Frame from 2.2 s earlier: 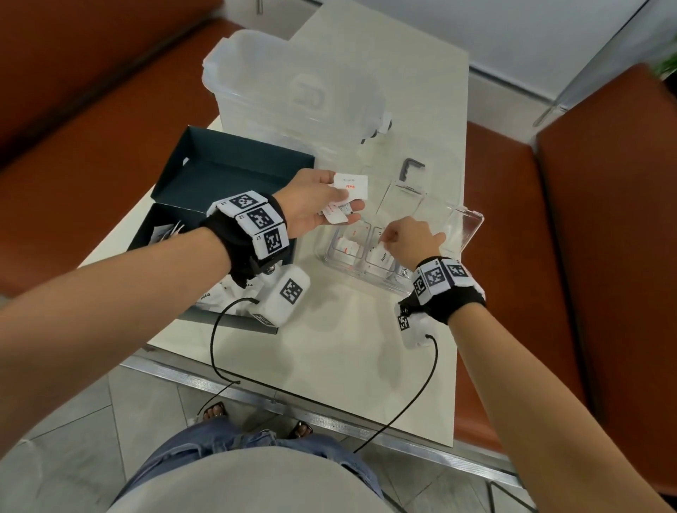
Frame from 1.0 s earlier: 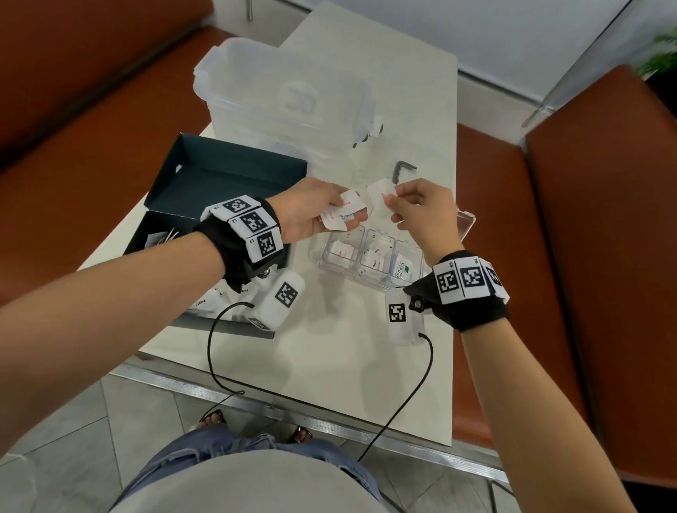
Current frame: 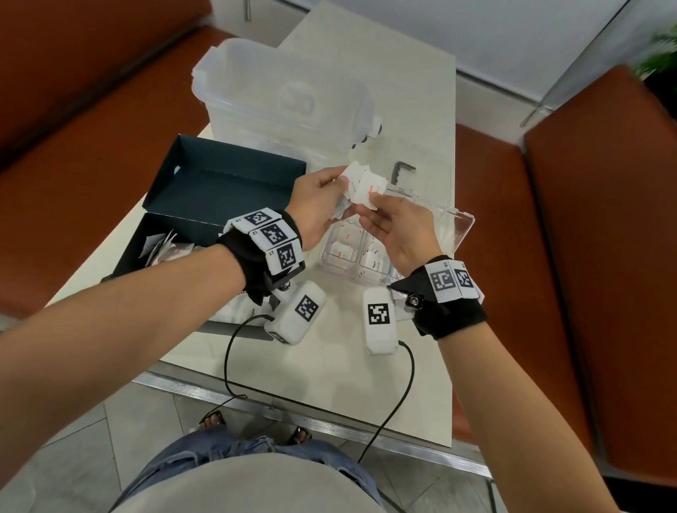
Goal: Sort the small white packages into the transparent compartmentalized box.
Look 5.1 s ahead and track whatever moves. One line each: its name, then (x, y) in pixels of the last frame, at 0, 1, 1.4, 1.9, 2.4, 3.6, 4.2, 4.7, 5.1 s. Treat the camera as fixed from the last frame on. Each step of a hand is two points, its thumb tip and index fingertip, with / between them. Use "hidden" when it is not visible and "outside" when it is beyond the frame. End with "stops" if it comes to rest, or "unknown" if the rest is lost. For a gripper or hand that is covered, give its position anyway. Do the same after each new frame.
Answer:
small bunch of white packets: (352, 184) (353, 199) (349, 200) (353, 201) (358, 197) (315, 198) (306, 197) (313, 200) (351, 200)
left hand: (342, 181)/(352, 171) (354, 190)/(361, 185) (356, 207)/(362, 188) (358, 207)/(365, 191) (360, 204)/(366, 184) (331, 198)/(335, 182) (322, 196)/(325, 180) (322, 184)/(329, 178) (352, 197)/(357, 168)
right hand: (373, 197)/(374, 197) (380, 187)/(384, 188) (390, 188)/(392, 187) (375, 193)/(379, 186) (391, 190)/(387, 177) (378, 195)/(379, 184) (365, 227)/(353, 224) (362, 229)/(354, 215) (361, 192)/(365, 192)

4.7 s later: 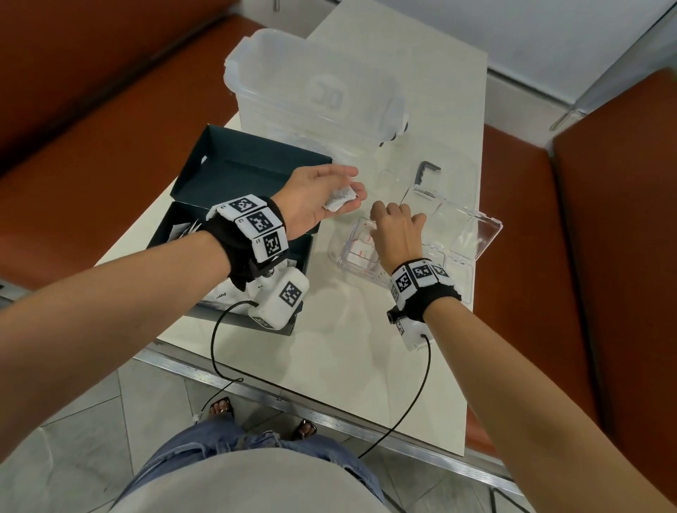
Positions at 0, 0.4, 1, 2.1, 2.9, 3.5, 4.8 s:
small bunch of white packets: (340, 198) (378, 200) (447, 211) (386, 223) hidden hidden hidden
white and green Stevia packet: hidden hidden hidden hidden hidden (459, 231) (426, 270)
left hand: (350, 182)/(356, 176) (380, 197)/(386, 167) (430, 214)/(434, 207) (351, 187)/(353, 183) (382, 219)/(383, 225) (447, 232)/(445, 225) (406, 239)/(406, 235)
right hand: (385, 229)/(377, 214) (390, 192)/(393, 192) (459, 209)/(465, 203) (386, 223)/(382, 223) (412, 192)/(396, 192) (472, 215)/(471, 206) (436, 249)/(436, 247)

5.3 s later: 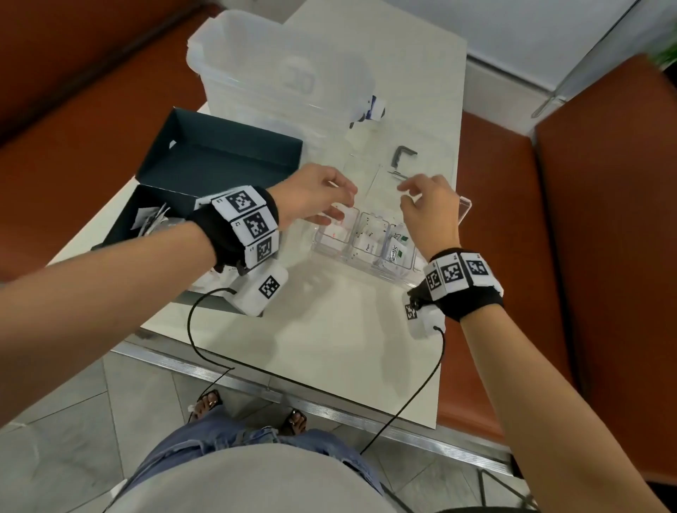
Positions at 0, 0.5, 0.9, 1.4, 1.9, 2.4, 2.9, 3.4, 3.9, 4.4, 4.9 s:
large handful of white packets: hidden hidden hidden (167, 237) (175, 228) (226, 209) (270, 146) (334, 162) (338, 161) (328, 149) (331, 146)
white packet with red print: hidden hidden hidden hidden hidden hidden hidden (377, 150) (379, 178) (377, 166) (365, 169)
left hand: (353, 195)/(357, 192) (196, 154)/(199, 152) (124, 206)/(129, 215) (128, 205)/(134, 216) (128, 204)/(136, 217) (147, 132)/(160, 136) (278, 111)/(315, 121) (357, 161)/(363, 150) (368, 179)/(366, 162) (353, 165)/(347, 152) (356, 166)/(350, 152)
right hand: (408, 196)/(400, 188) (224, 197)/(227, 204) (157, 267)/(184, 216) (153, 225)/(167, 228) (175, 234)/(172, 217) (226, 205)/(229, 181) (281, 152)/(292, 118) (381, 145)/(385, 146) (384, 168)/(386, 167) (390, 161)/(393, 159) (370, 158)/(377, 156)

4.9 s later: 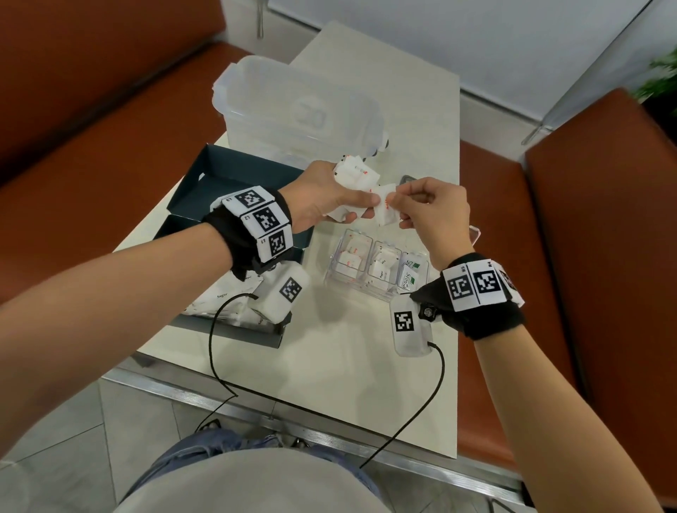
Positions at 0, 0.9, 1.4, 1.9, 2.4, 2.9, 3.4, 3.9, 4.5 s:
large handful of white packets: (353, 183) (317, 188) (313, 189) (309, 200) (328, 206) (345, 205) (315, 202) (306, 201) (309, 205)
white packet with red print: (385, 204) (357, 239) hidden hidden hidden hidden hidden hidden hidden
small white packet: hidden hidden hidden hidden hidden (366, 215) (364, 232) hidden hidden
left hand: (378, 202)/(371, 188) (334, 211)/(326, 195) (329, 213)/(323, 197) (328, 177)/(329, 192) (335, 195)/(344, 195) (359, 209)/(362, 206) (327, 206)/(326, 201) (321, 204)/(321, 200) (320, 191)/(322, 197)
right hand: (391, 194)/(397, 192) (360, 235)/(357, 228) (363, 247)/(358, 246) (352, 252)/(347, 253) (346, 202)/(350, 195) (364, 202)/(371, 192) (369, 225)/(370, 222) (366, 239)/(364, 240) (360, 221)/(357, 220)

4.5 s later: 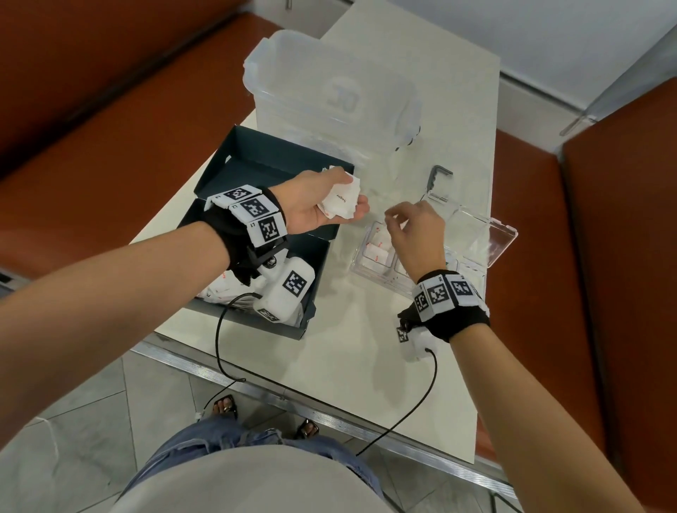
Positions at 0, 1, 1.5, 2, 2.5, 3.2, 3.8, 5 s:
large handful of white packets: (340, 196) (430, 218) (445, 230) (432, 226) (432, 224) (433, 231) (432, 222) (389, 194)
plain white packet: hidden (471, 238) (503, 248) (482, 266) (465, 288) (468, 294) hidden hidden
white packet with red print: hidden hidden hidden hidden hidden (435, 233) (445, 230) (424, 203)
left hand: (352, 182)/(353, 188) (458, 230)/(451, 220) (474, 239)/(460, 228) (459, 233)/(445, 222) (459, 232)/(446, 222) (449, 203)/(445, 222) (436, 222)/(440, 220) (409, 207)/(408, 194)
right hand: (390, 215)/(387, 213) (473, 238)/(467, 225) (521, 241)/(518, 233) (497, 258)/(478, 256) (467, 282)/(461, 279) (473, 265)/(464, 270) (454, 236)/(465, 228) (436, 205)/(438, 200)

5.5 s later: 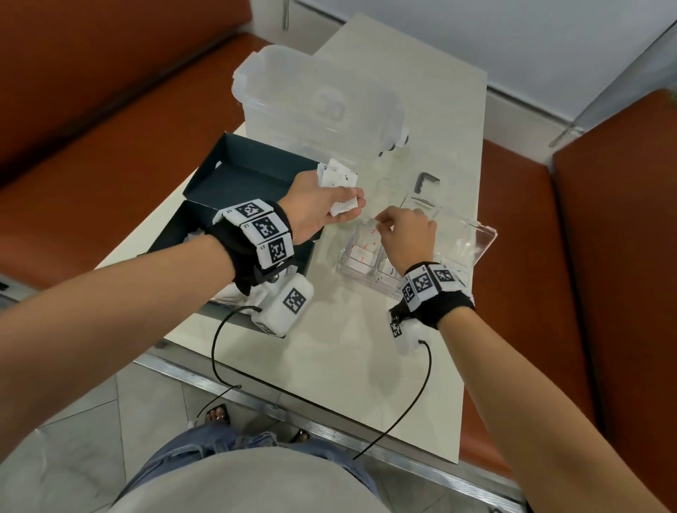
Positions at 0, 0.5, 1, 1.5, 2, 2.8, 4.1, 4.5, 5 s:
large handful of white packets: (338, 185) (328, 185) (329, 186) (328, 187) (324, 187) (327, 191) (332, 195) (357, 195) (388, 206)
left hand: (356, 193)/(353, 183) (345, 191)/(343, 183) (346, 192)/(344, 184) (345, 192)/(344, 184) (341, 194)/(340, 187) (345, 196)/(343, 188) (346, 186)/(349, 190) (360, 204)/(373, 194) (396, 206)/(401, 203)
right hand: (386, 217)/(379, 214) (381, 221)/(375, 219) (383, 260)/(376, 252) (379, 233)/(379, 231) (372, 236)/(371, 238) (365, 251)/(362, 257) (373, 232)/(369, 228) (371, 200)/(380, 193) (417, 212)/(422, 208)

